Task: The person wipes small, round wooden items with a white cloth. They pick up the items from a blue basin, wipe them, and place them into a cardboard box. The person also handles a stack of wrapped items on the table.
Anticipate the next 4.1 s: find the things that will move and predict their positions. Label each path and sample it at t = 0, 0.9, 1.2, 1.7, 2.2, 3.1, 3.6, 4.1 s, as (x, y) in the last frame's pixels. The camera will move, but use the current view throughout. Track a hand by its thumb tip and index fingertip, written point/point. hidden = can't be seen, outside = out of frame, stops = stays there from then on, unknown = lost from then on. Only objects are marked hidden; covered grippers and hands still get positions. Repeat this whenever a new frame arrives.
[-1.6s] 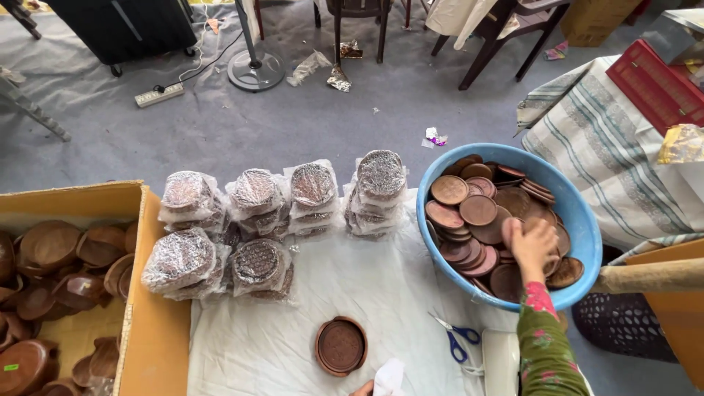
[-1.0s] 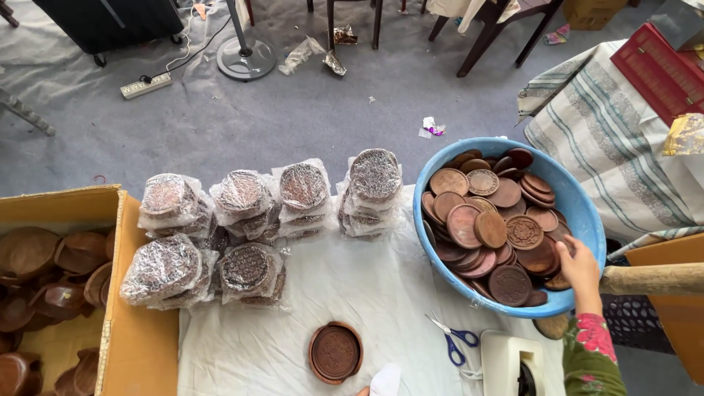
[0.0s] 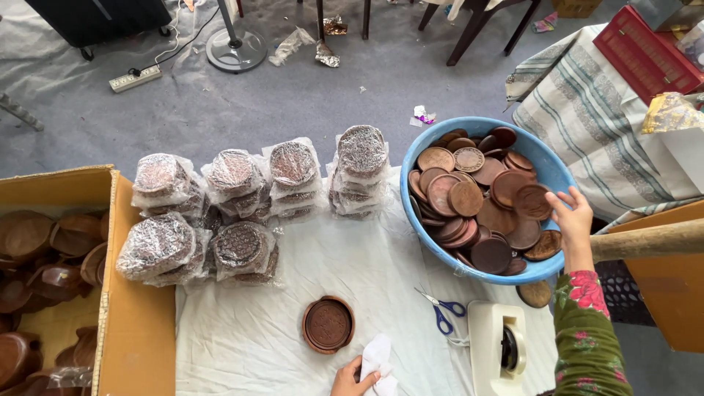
white cloth: (377, 363) (377, 363) (377, 366) (378, 367) (380, 372) (333, 387) (326, 350) hidden
brown carved wooden coaster: hidden hidden hidden hidden (549, 233) (343, 376) (345, 364) outside
reddish rimmed wooden coaster: (532, 201) (505, 195) stops
left hand: (378, 373)/(373, 356) (377, 374)/(371, 356) (377, 373)/(371, 356) (380, 375)/(373, 361) (380, 377)/(373, 362) (322, 357)/(291, 339) (361, 395)/(354, 366) unknown
right hand: (546, 196)/(560, 185) (515, 229)/(536, 215) (539, 212)/(554, 211) (540, 234)/(545, 234) (561, 232)/(567, 208) (354, 387)/(354, 355) outside/(326, 389) outside/(327, 380)

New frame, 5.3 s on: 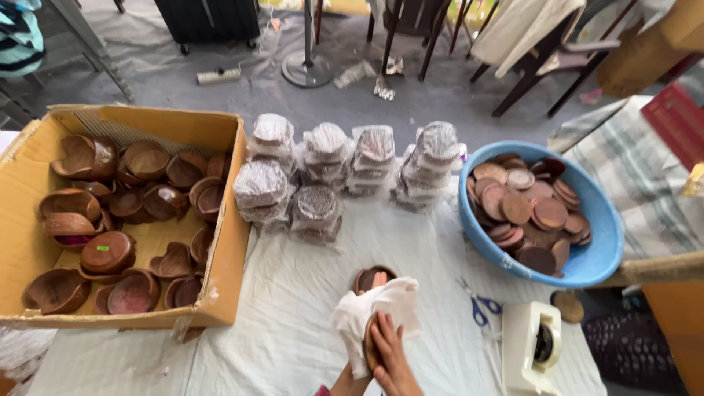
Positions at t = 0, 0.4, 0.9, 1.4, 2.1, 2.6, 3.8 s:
white cloth: (366, 316) (358, 320) (371, 340) (373, 330) (432, 349) (370, 322) (300, 347)
brown carved wooden coaster: (374, 343) (376, 339) (387, 321) (401, 333) (419, 311) (391, 337) (377, 291)
left hand: (380, 318)/(376, 290) (364, 324)/(378, 300) (371, 344)/(381, 324) (384, 354)/(393, 334) (416, 345)/(416, 324) (354, 305)/(360, 302) (279, 334)/(285, 324)
right hand: (382, 353)/(382, 314) (376, 354)/(370, 318) (387, 331)/(383, 298) (402, 324)/(394, 313) (434, 301)/(436, 277) (395, 350)/(398, 339) (370, 325)/(375, 302)

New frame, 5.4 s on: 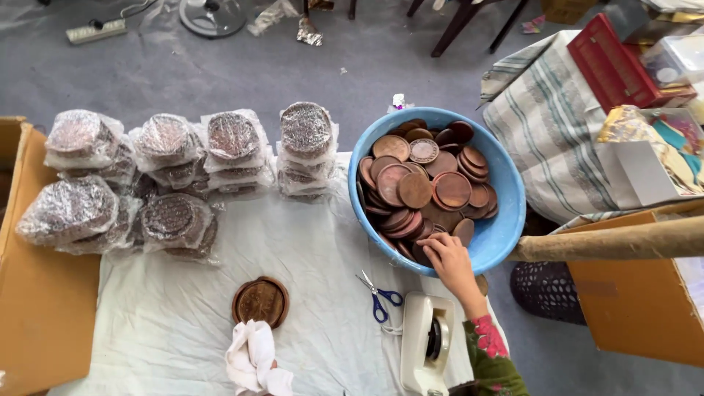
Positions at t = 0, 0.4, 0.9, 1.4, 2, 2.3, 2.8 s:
white cloth: (255, 359) (273, 336) hidden hidden (306, 335) (294, 339) (274, 345)
dark reddish wooden coaster: hidden hidden (486, 210) (470, 209) (284, 355) (268, 362) (277, 369)
right hand: (425, 248)/(422, 240) (479, 208)/(487, 193) (490, 200)/(498, 198) (484, 208)/(489, 203) outside/(266, 369) outside/(255, 364) (299, 348)/(296, 333)

